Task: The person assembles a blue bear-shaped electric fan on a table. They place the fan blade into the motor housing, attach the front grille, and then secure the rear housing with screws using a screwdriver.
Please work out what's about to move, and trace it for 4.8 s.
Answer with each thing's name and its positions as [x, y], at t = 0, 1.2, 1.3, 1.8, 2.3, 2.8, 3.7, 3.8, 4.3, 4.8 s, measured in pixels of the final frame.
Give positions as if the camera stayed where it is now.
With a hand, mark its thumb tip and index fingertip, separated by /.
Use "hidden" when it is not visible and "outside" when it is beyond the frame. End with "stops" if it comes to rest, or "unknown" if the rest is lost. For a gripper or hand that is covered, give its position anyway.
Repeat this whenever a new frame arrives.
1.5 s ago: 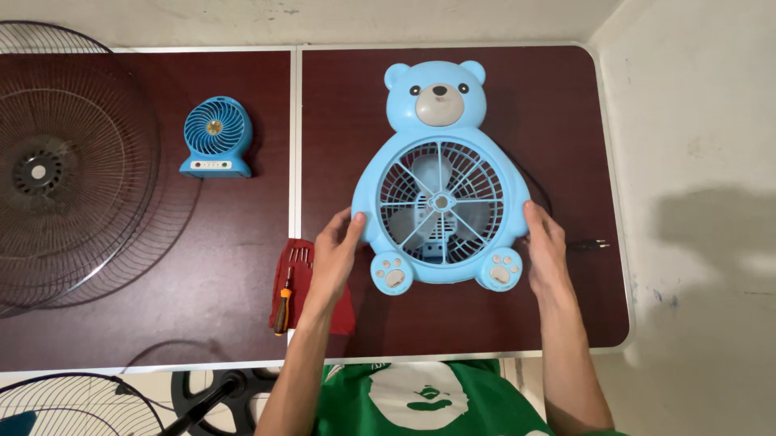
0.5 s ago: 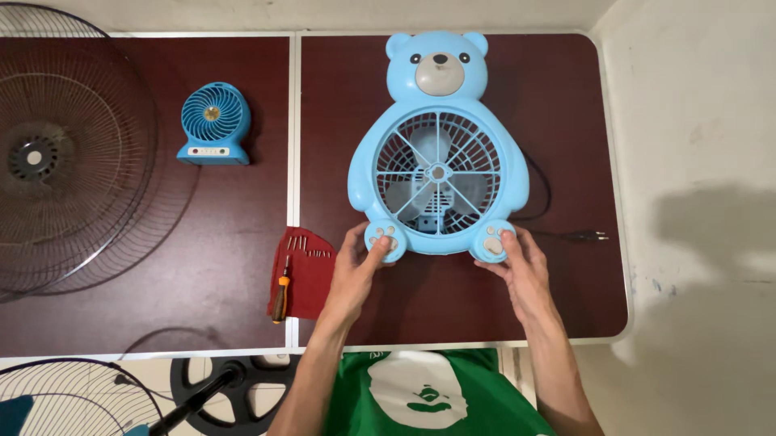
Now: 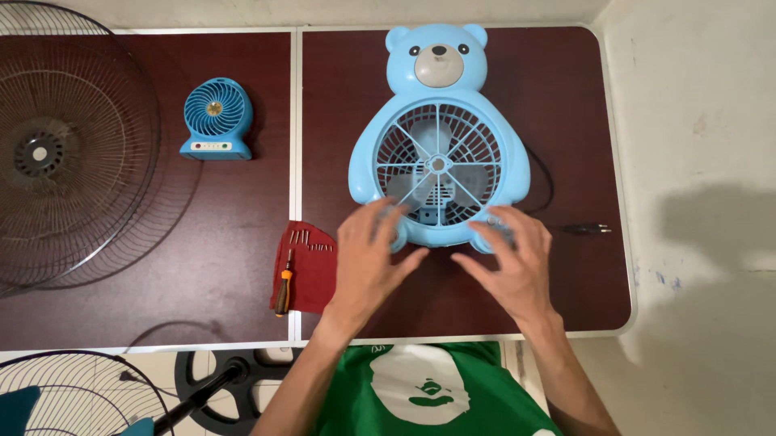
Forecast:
left hand: [420, 256]/[400, 208] [412, 257]/[401, 223] [376, 235]/[354, 212] [378, 242]/[373, 221] [382, 242]/[375, 219] [394, 258]/[371, 213] [391, 247]/[371, 211] [387, 246]/[368, 211] [374, 235]/[371, 216] [371, 236]/[360, 219]
right hand: [460, 259]/[476, 226] [476, 256]/[497, 220] [514, 239]/[546, 210] [511, 243]/[501, 226] [507, 241]/[509, 214] [477, 264]/[506, 214] [504, 241]/[507, 212] [500, 241]/[509, 212] [501, 241]/[510, 216] [504, 243]/[504, 221]

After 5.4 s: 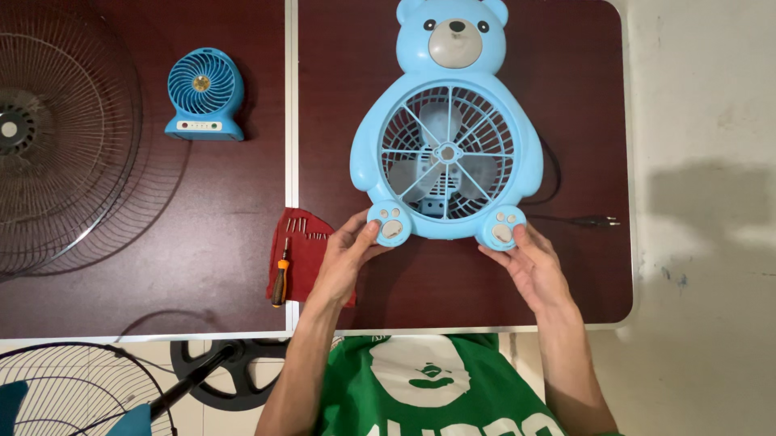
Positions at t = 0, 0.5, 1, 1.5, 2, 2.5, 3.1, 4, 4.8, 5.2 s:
blue bear-shaped fan: [449, 133] [447, 134] [446, 134] [448, 139] [449, 140] [447, 137] [443, 134] [441, 146] [441, 148] [441, 133]
left hand: [373, 222]/[384, 211] [360, 193]/[362, 180] [362, 155]/[373, 161] [370, 137]/[370, 143] [376, 125]/[371, 131] [398, 88]/[388, 98] [409, 75]/[400, 89] [409, 28]/[411, 56] [408, 4]/[409, 25] [384, 50]/[383, 52]
right hand: [523, 224]/[497, 216] [537, 197]/[521, 186] [530, 168]/[515, 167] [528, 137]/[517, 142] [522, 128]/[516, 123] [507, 105]/[503, 110] [487, 83]/[483, 92] [489, 24]/[474, 48] [489, 10]/[478, 28] [499, 84]/[515, 49]

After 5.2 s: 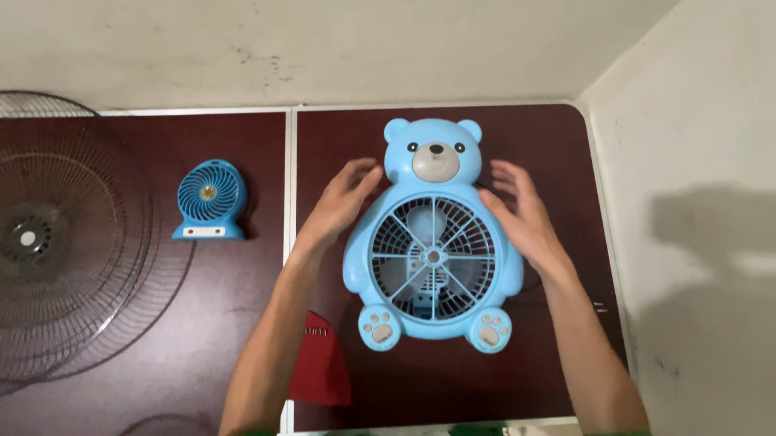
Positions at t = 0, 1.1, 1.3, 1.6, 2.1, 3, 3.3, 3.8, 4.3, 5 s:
blue bear-shaped fan: [433, 237] [436, 239] [435, 238] [437, 249] [398, 255] [463, 254] [483, 282] [460, 265] [458, 254] [460, 255]
left hand: [376, 171]/[376, 164] [389, 338]/[379, 304] [395, 347]/[382, 309] [393, 350]/[380, 312] [380, 359]/[344, 303] [407, 381]/[415, 322] [395, 381]/[434, 347] [374, 345]/[405, 331] [374, 337]/[398, 316] [400, 344]/[381, 309]
right hand: [484, 197]/[496, 163] [499, 325]/[520, 297] [469, 338]/[478, 321] [443, 305]/[452, 276] [418, 291]/[426, 254] [542, 303]/[495, 266] [578, 323]/[581, 294] [496, 319]/[510, 303] [485, 317]/[496, 300] [467, 325]/[496, 294]

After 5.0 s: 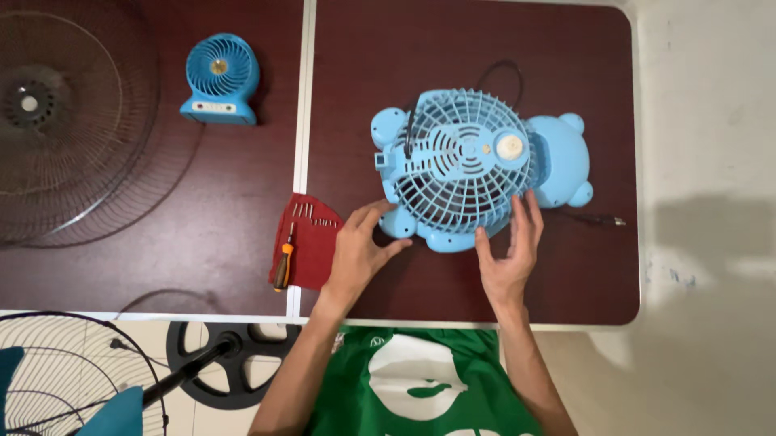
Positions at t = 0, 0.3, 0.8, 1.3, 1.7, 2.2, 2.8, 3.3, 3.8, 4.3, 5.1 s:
blue bear-shaped fan: [478, 167] [477, 172] [478, 179] [495, 196] [495, 194] [502, 191] [489, 190] stops
small metal screw: hidden hidden hidden hidden hidden hidden hidden hidden [518, 51] [458, 110] [300, 239]
left hand: [409, 243]/[392, 205] [409, 243]/[392, 211] [420, 257]/[400, 224] [414, 262]/[416, 251] [467, 205]/[460, 153] [471, 177]/[464, 148] [485, 74]/[489, 66] [497, 62]/[499, 51] [506, 55]/[508, 47] [455, 111]/[451, 91] [293, 244]/[294, 235]
right hand: [479, 228]/[515, 195] [478, 234]/[512, 202] [491, 239]/[522, 207] [542, 250]/[559, 219] [483, 226]/[522, 180] [536, 177]/[548, 155] [520, 70]/[516, 50] [513, 77]/[520, 62] [527, 63]/[527, 47] [465, 121]/[463, 108] [336, 276]/[326, 257]

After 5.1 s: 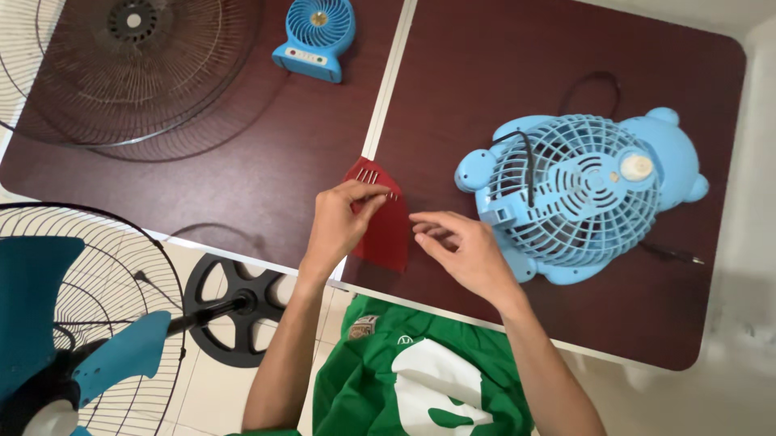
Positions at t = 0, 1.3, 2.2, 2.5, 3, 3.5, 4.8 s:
blue bear-shaped fan: [584, 191] [584, 191] [584, 191] [584, 191] [586, 170] [561, 127] [569, 128]
orange and black screwdriver: hidden [339, 209] [454, 233] [593, 288] [613, 256] [630, 200] [433, 233]
left hand: [383, 195]/[385, 187] [347, 203]/[339, 195] [452, 229]/[439, 202] [502, 248]/[492, 198] [522, 229]/[517, 180] [539, 244]/[528, 190] [432, 214]/[441, 215]
right hand: [420, 237]/[413, 216] [422, 249]/[418, 229] [460, 262]/[469, 232] [593, 295]/[597, 277] [579, 254]/[615, 246] [605, 200]/[628, 196] [466, 255]/[480, 238]

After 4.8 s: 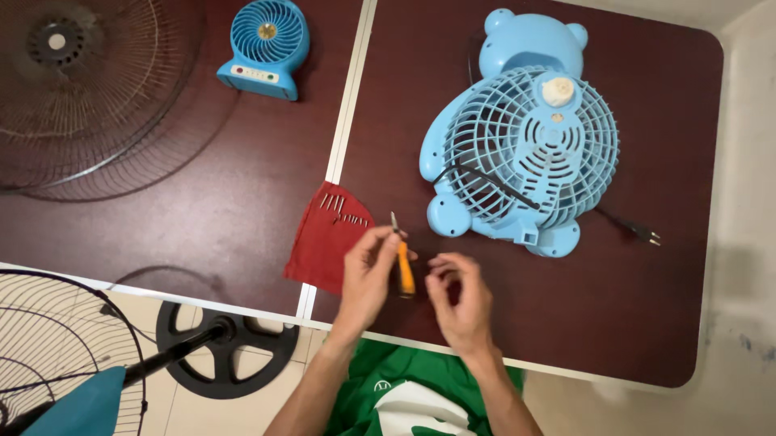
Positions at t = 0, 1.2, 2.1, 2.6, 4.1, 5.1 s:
blue bear-shaped fan: [521, 138] [526, 182] [555, 174] [543, 145] [501, 129] [493, 128]
orange and black screwdriver: [403, 256] [384, 149] [403, 186] [403, 220] [420, 222] [431, 270]
left hand: [395, 239]/[405, 238] [412, 137]/[400, 106] [426, 172]/[422, 153] [430, 210]/[422, 191] [460, 220]/[437, 201] [421, 240]/[446, 242]
right hand: [435, 278]/[447, 259] [633, 232]/[628, 191] [500, 252]/[557, 237] [466, 264]/[540, 209] [532, 221]/[532, 211] [430, 281]/[442, 258]

